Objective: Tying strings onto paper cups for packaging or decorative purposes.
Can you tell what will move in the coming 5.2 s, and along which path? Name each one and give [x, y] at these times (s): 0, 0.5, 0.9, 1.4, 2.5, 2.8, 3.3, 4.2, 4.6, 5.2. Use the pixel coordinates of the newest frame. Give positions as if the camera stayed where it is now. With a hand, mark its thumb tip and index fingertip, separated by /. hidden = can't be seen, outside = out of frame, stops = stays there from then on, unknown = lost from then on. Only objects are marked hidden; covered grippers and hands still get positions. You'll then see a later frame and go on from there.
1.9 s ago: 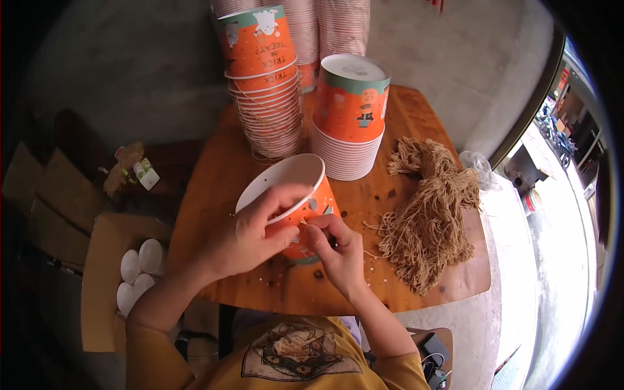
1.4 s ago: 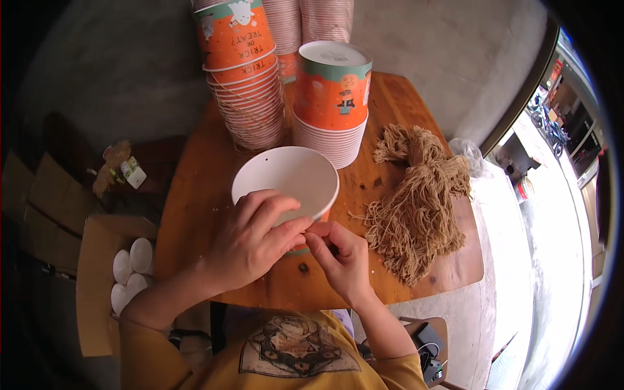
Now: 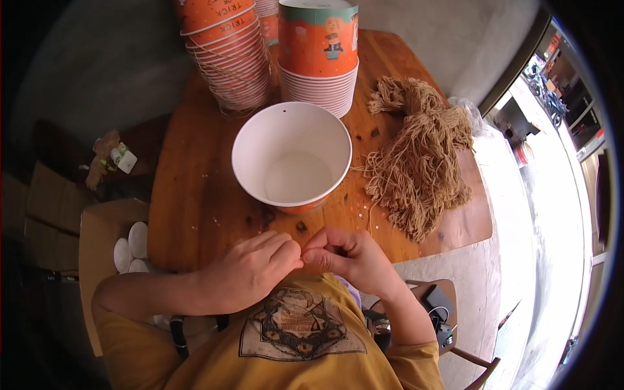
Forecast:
orange Halloween paper cup with white inside: [293, 158] [293, 158] [293, 158] [286, 153] [283, 134] [281, 136] [282, 143] [279, 158] [286, 161] [292, 155]
single piece of jute string: [301, 258] [317, 243] [330, 219] [299, 179] [285, 167] [292, 168] [323, 167] [323, 159] [329, 160] [347, 160]
left hand: [300, 268]/[287, 258] [303, 252]/[302, 245] [305, 220]/[309, 199] [267, 178]/[280, 160] [278, 161]/[291, 146] [288, 165]/[294, 151] [311, 166]/[315, 167] [312, 165]/[321, 151] [319, 175]/[331, 163] [341, 164]/[344, 167]
right hand: [306, 257]/[308, 257] [319, 246]/[319, 245] [332, 225]/[333, 223] [306, 179]/[313, 180] [294, 161]/[303, 160] [300, 160]/[309, 158] [323, 173]/[334, 170] [325, 174]/[327, 173] [329, 170]/[328, 173] [360, 176]/[352, 161]

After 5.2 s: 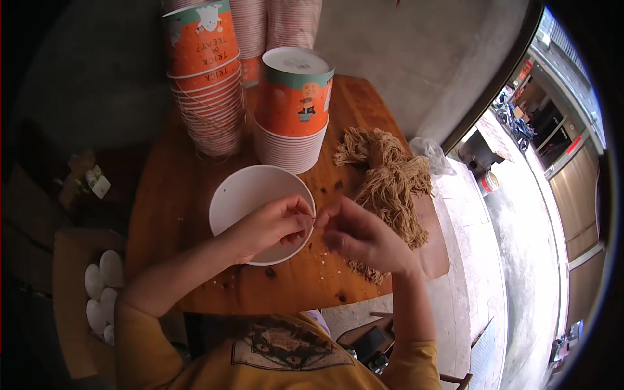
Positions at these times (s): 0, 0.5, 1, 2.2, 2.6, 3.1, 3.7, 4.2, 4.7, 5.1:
single piece of jute string: [315, 220] [323, 223] [324, 222] [312, 224] [313, 226] [315, 224] [314, 229] [323, 242] [316, 243] [320, 251]
left hand: [309, 222]/[312, 224] [317, 225]/[315, 234] [316, 222]/[316, 230] [309, 233]/[318, 209] [305, 230]/[304, 222] [305, 225]/[302, 219] [307, 228]/[312, 206] [316, 239]/[317, 216] [316, 245]/[323, 210] [321, 249]/[325, 211]
right hand: [326, 236]/[320, 222] [331, 212]/[329, 209] [318, 238]/[322, 232] [318, 231]/[325, 224] [316, 232]/[324, 226] [312, 235]/[321, 232] [317, 235]/[325, 230] [330, 248]/[332, 239] [336, 254]/[325, 240] [326, 248]/[330, 244]

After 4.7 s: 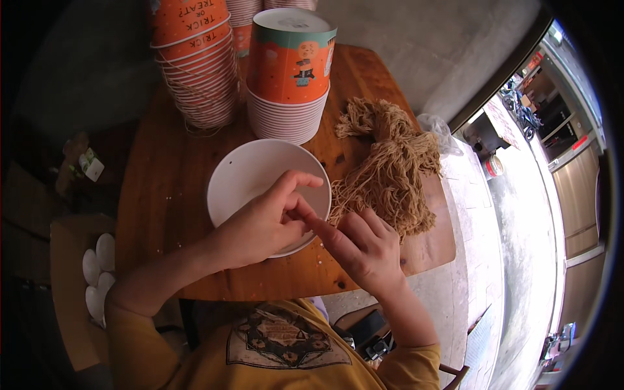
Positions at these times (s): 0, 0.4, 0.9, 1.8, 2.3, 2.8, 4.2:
single piece of jute string: [310, 224] [315, 234] [324, 225] [327, 228] [321, 232] [326, 229] [321, 229]
right hand: [334, 237]/[320, 222] [322, 231]/[327, 225] [329, 230]/[330, 215] [324, 235]/[335, 222] [326, 237]/[335, 229] [332, 226]/[332, 223] [327, 233]/[331, 226]

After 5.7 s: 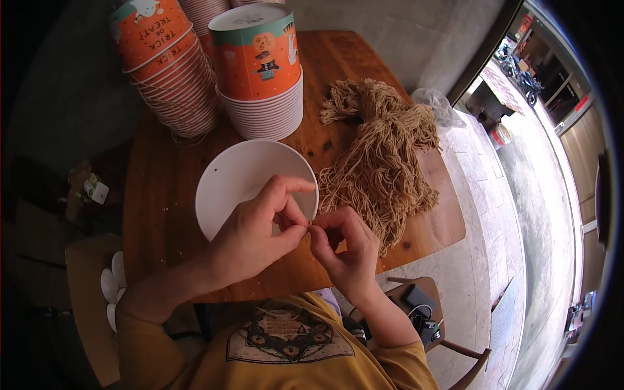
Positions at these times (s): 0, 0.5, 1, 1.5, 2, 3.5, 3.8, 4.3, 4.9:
left hand: [302, 231]/[308, 190] [303, 225]/[307, 189] [303, 224]/[309, 189] [305, 226]/[310, 194] [302, 223]/[307, 192] [302, 229]/[303, 223] [304, 226]/[299, 219] stops
right hand: [312, 230]/[319, 224] [314, 231]/[321, 224] [318, 233]/[318, 217] [321, 230]/[320, 227] [321, 233]/[326, 220] [314, 238]/[320, 220] [311, 235]/[319, 221] [314, 238]/[323, 226] [325, 244]/[331, 234]

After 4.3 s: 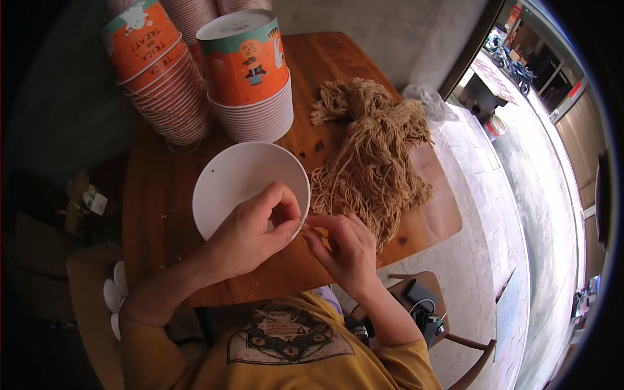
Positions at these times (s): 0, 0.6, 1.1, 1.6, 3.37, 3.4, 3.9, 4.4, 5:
single piece of jute string: [305, 227] [308, 229] [315, 235] [306, 232] [299, 231] [299, 231] [299, 235] [251, 229] [232, 213]
left hand: [297, 225]/[289, 214] [288, 224]/[293, 214] [302, 234]/[304, 227] [297, 230]/[296, 224] [282, 221]/[278, 221] [283, 221]/[278, 221] [283, 221]/[276, 221] [222, 245]/[228, 239] [230, 222]/[223, 219]
right hand: [308, 236]/[315, 224] [319, 241]/[324, 232] [324, 237]/[326, 232] [307, 239]/[311, 229] [306, 242]/[319, 231] [306, 244]/[317, 232] [311, 249]/[313, 239] [269, 208]/[270, 199] [239, 208]/[243, 200]

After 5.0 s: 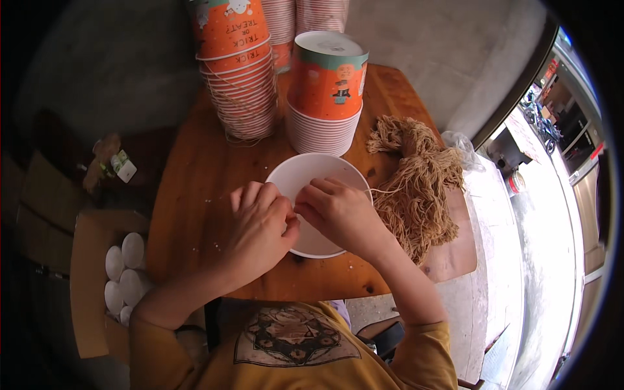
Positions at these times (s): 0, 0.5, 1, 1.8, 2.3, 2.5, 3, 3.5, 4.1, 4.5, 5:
orange Halloween paper cup with white inside: [317, 205] [316, 201] [310, 204] [288, 186] [288, 186] [288, 186] [288, 186] [280, 186] stops
single piece of jute string: [295, 214] [298, 209] [296, 209] [331, 200] [339, 207] [343, 187] [345, 180] [328, 186] [331, 183] stops
left hand: [289, 221]/[285, 217] [275, 229]/[272, 223] [276, 254]/[280, 245] [277, 196]/[282, 171] [313, 218]/[313, 218] [319, 214]/[323, 209] [328, 225]/[338, 215] [298, 230]/[304, 210] [296, 226]/[308, 202] [298, 227]/[311, 203] [307, 210]/[307, 209]
right hand: [304, 210]/[309, 204] [320, 193]/[322, 191] [311, 197]/[314, 193] [356, 186]/[344, 190] [378, 180]/[366, 179] [376, 193]/[370, 188] [345, 219]/[344, 215] [321, 228]/[326, 228] [316, 222]/[321, 220] stops

